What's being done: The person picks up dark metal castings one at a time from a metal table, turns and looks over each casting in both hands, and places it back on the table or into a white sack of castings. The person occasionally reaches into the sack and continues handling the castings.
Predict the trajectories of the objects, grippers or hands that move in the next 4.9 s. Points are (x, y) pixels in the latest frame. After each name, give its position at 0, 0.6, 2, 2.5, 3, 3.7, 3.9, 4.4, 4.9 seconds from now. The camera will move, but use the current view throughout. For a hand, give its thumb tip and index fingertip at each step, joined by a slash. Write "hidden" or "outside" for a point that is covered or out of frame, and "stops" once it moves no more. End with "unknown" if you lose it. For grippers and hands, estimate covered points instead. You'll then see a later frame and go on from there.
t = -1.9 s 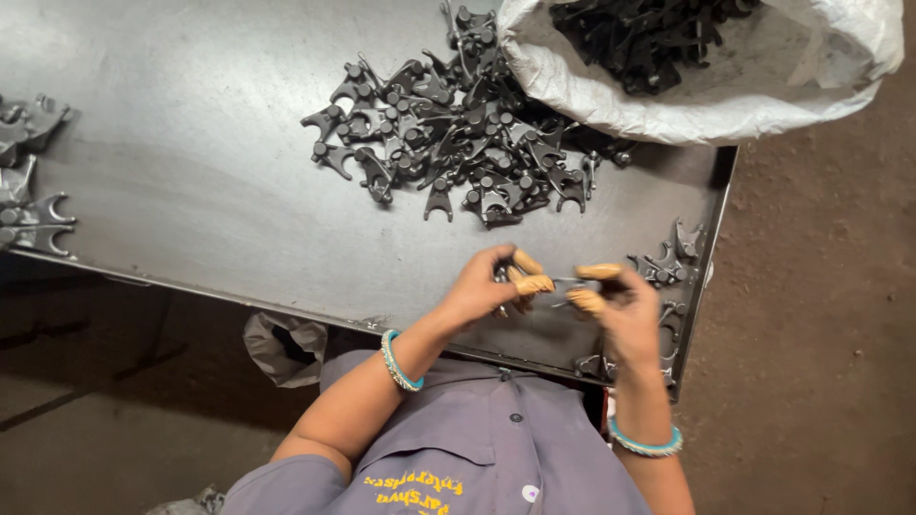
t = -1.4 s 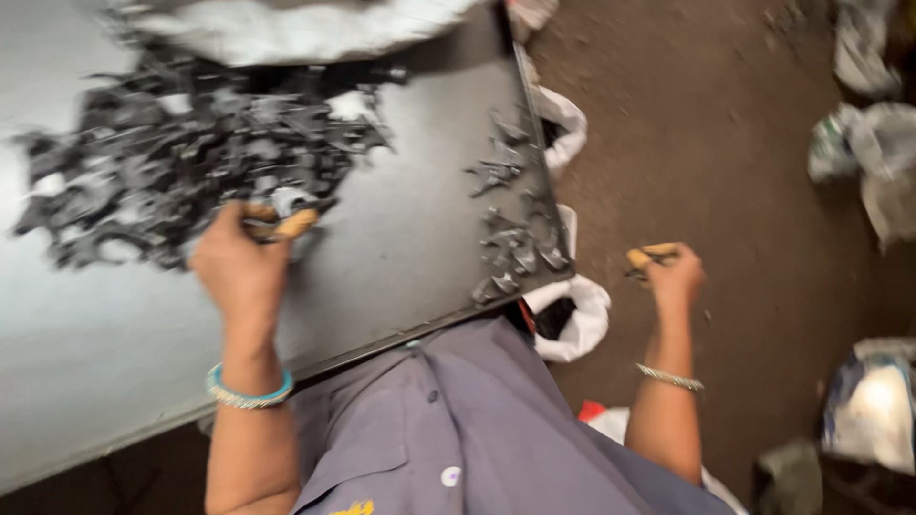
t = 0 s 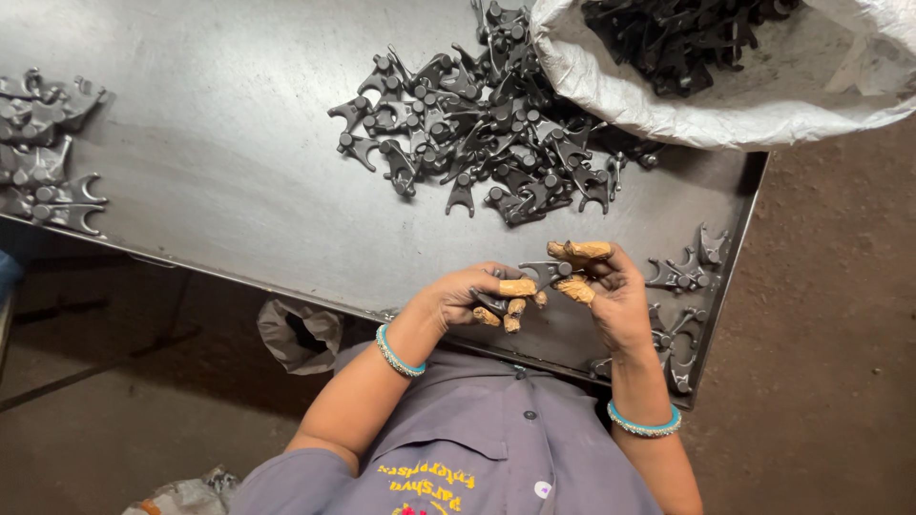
handful of dark metal castings: (494, 302) (483, 259) (497, 267) (480, 252) (500, 268) (472, 256) (483, 258) (515, 288) hidden
dark forked metal casting: hidden hidden (552, 245) (554, 267) (563, 276) hidden hidden hidden hidden
dark forked metal casting: hidden hidden hidden hidden hidden (552, 259) (568, 280) hidden hidden
left hand: (526, 283)/(543, 289) (498, 226)/(516, 231) (496, 227)/(528, 244) (503, 245)/(507, 245) (526, 259)/(532, 257) (468, 219)/(493, 224) (492, 233)/(507, 237) (536, 282)/(544, 273) (679, 25)/outside
right hand: (569, 284)/(576, 251) (537, 242)/(541, 206) (552, 258)/(559, 236) (548, 276)/(568, 250) (574, 282)/(577, 256) (541, 267)/(570, 239) (575, 290)/(596, 257) (554, 287)/(566, 262) (549, 242)/(558, 208)

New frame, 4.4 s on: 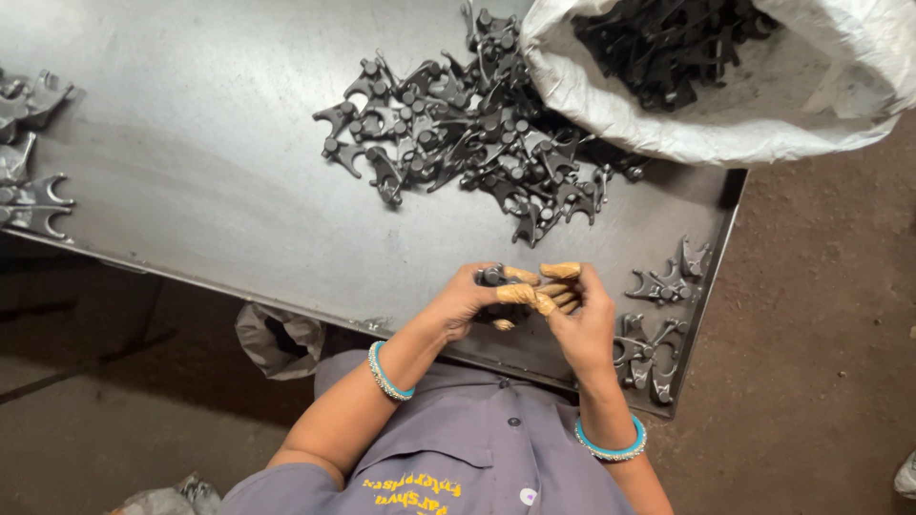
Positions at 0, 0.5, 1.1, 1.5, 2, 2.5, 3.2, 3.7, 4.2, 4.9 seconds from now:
dark forked metal casting: hidden hidden (553, 280) (550, 281) (550, 284) (540, 275) (575, 297) (578, 288) (471, 259) (503, 259)
dark forked metal casting: hidden hidden (520, 228) (521, 226) (521, 226) (521, 226) (521, 230) (545, 247) (544, 243) hidden
left hand: (522, 291)/(529, 281) (665, 42)/outside (511, 268)/(512, 229) (521, 276)/(528, 239) (528, 279)/(537, 250) (501, 245)/(511, 242) (516, 252)/(511, 214) (508, 264)/(520, 260) (472, 220)/(496, 242) (515, 229)/(526, 224)
right hand: (539, 295)/(552, 271) (535, 251)/(545, 216) (558, 300)/(580, 279) (567, 306)/(586, 277) (578, 300)/(570, 276) (558, 298)/(568, 271) (595, 304)/(602, 271) (592, 291)/(594, 265) (531, 255)/(550, 228) (547, 225)/(558, 204)

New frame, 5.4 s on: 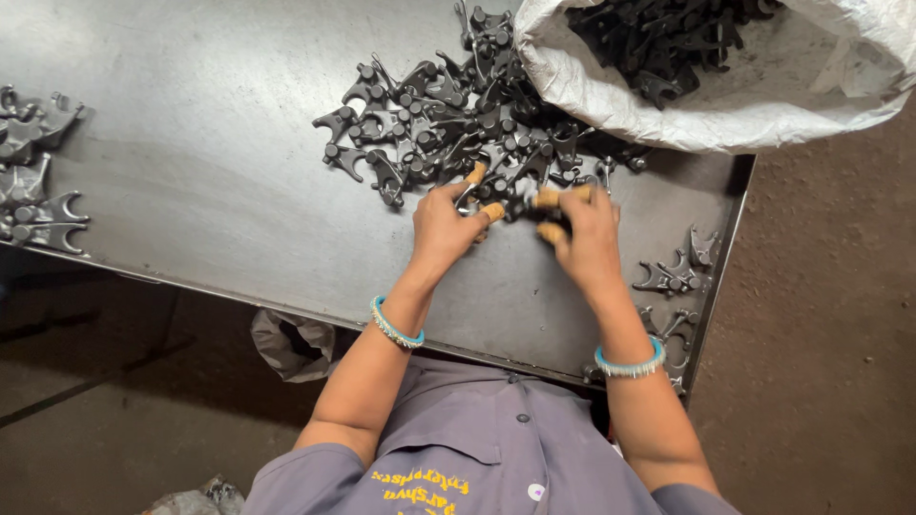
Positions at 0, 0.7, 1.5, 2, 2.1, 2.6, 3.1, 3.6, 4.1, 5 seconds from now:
dark forked metal casting: hidden (547, 286) (534, 285) (468, 258) (472, 261) (508, 283) (527, 216) hidden hidden hidden
dark forked metal casting: hidden (533, 243) (533, 243) (533, 243) (533, 243) (533, 243) (551, 249) (553, 263) (543, 287) hidden
left hand: (496, 210)/(476, 185) (459, 230)/(471, 219) (530, 260)/(546, 264) (461, 228)/(484, 224) (468, 232)/(492, 228) (521, 271)/(531, 264) (526, 175)/(553, 165) (586, 141)/(587, 100) (516, 280)/(522, 270) (464, 231)/(433, 201)
right hand: (540, 230)/(542, 199) (544, 296)/(555, 272) (564, 278)/(568, 258) (565, 303)/(565, 272) (565, 302)/(571, 266) (582, 282)/(577, 262) (536, 254)/(555, 225) (536, 275)/(549, 249) (564, 285)/(570, 259) (564, 246)/(564, 219)

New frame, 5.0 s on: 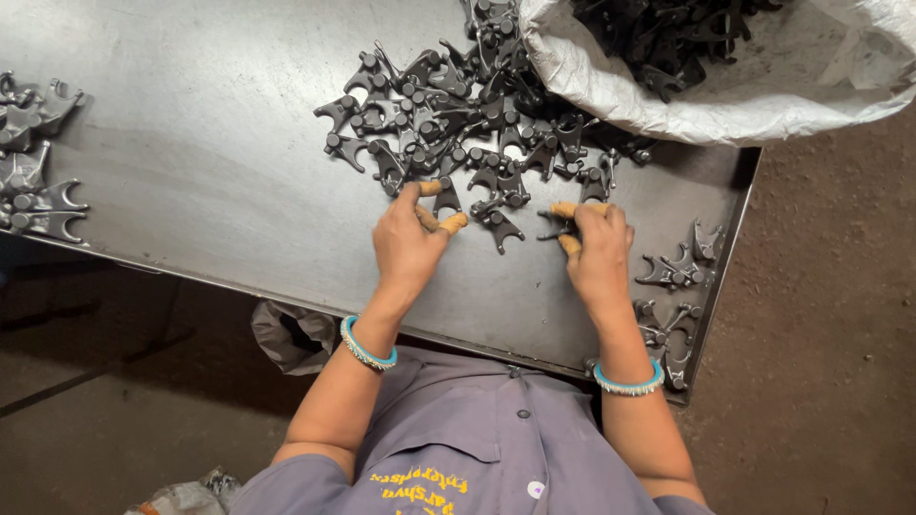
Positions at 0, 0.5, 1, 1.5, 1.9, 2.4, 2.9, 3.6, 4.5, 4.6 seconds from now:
dark forked metal casting: (560, 225) (576, 265) (549, 283) (459, 237) (484, 252) (482, 271) (478, 271) (496, 288) (450, 253) (456, 255)
dark forked metal casting: (501, 229) (501, 229) (501, 229) (548, 252) (576, 273) (499, 258) (480, 268) (499, 282) (449, 245) (456, 248)
dark forked metal casting: (445, 196) (488, 214) (498, 221) (514, 233) (514, 233) (514, 233) (514, 233) (514, 233) (552, 256) (558, 259)
dark forked metal casting: hidden hidden hidden (527, 214) (527, 214) (538, 217) (565, 244) (584, 254) (459, 234) (466, 238)
left hand: (466, 223)/(435, 193) (505, 240)/(476, 210) (508, 237)/(525, 248) (489, 235)/(491, 218) (513, 251)/(513, 233) (494, 227)/(513, 234) (495, 244)/(502, 226) (511, 264)/(521, 250) (444, 205)/(479, 207) (453, 212)/(487, 210)
right hand: (566, 240)/(567, 212) (604, 261)/(589, 243) (564, 270)/(553, 256) (536, 265)/(550, 237) (599, 282)/(599, 254) (542, 244)/(555, 208) (587, 259)/(597, 228) (611, 252)/(594, 244) (559, 265)/(575, 236) (573, 273)/(586, 242)

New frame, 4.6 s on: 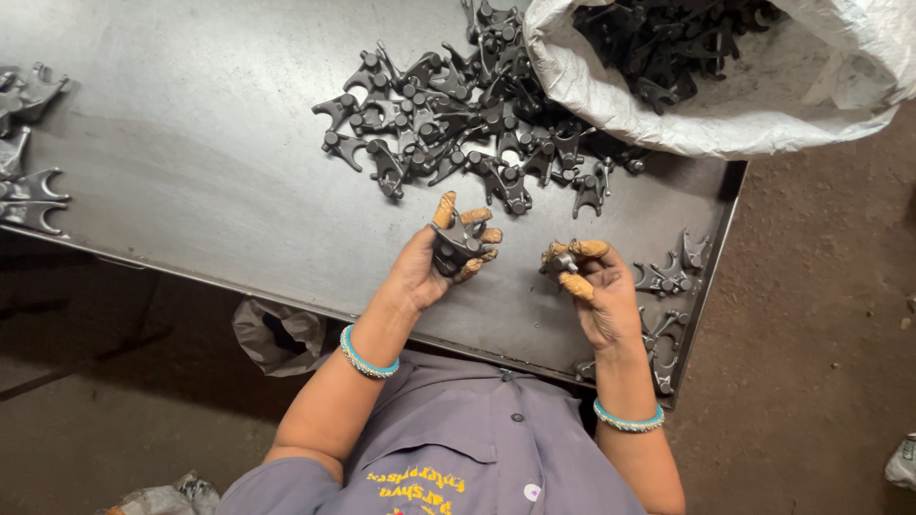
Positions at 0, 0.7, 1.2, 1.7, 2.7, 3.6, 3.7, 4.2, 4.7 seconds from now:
dark forked metal casting: hidden (516, 197) (521, 212) (568, 283) (546, 268) (532, 288) (532, 285) (562, 268) (555, 277)
left hand: (447, 215)/(481, 214) (597, 86)/(582, 45) (461, 192)/(478, 156) (504, 238)/(514, 215) (514, 265)/(522, 249) (518, 262)/(523, 245) (519, 259)/(523, 244) (534, 275)/(532, 245) (529, 283)/(527, 240)
right hand: (565, 278)/(578, 248) (571, 158)/(595, 128) (513, 230)/(543, 210) (597, 276)/(573, 275) (568, 277)/(566, 267) (524, 302)/(544, 276) (524, 298)/(545, 275) (576, 287)/(596, 265) (578, 291)/(596, 271)

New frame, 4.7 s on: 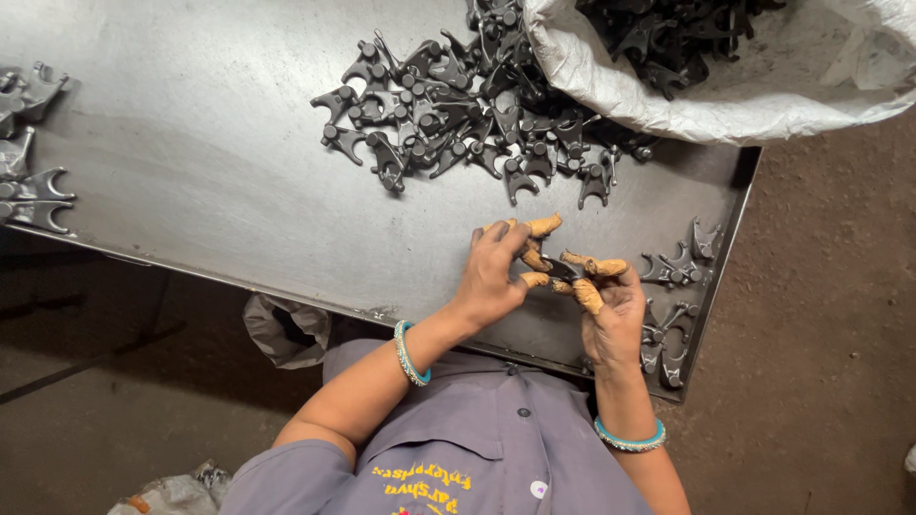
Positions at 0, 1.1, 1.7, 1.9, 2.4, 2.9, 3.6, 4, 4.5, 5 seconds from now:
dark forked metal casting: (561, 269) (571, 255) (498, 250) hidden hidden hidden hidden hidden hidden hidden
dark forked metal casting: (537, 237) (537, 237) (537, 237) (537, 237) (549, 244) (496, 230) hidden hidden hidden hidden
heap of dark metal castings: (464, 112) (464, 112) (464, 112) (464, 112) (464, 112) (464, 112) (455, 113) (522, 161) (535, 145) (535, 145)
left hand: (534, 275)/(532, 232) (546, 258)/(552, 233) (491, 215)/(522, 216) (486, 194)/(490, 182) (486, 185)/(473, 162) (485, 201)/(503, 193) (418, 190)/(355, 112) (492, 252)/(461, 197) (494, 230)/(460, 174) (485, 206)/(494, 205)
right hand: (584, 283)/(603, 263) (589, 273)/(608, 262) (533, 281)/(534, 247) (521, 249)/(559, 224) (534, 255)/(557, 232) (517, 224)/(517, 205) (372, 128)/(361, 71) (479, 189)/(462, 144) (549, 261)/(552, 243) (541, 260)/(556, 238)

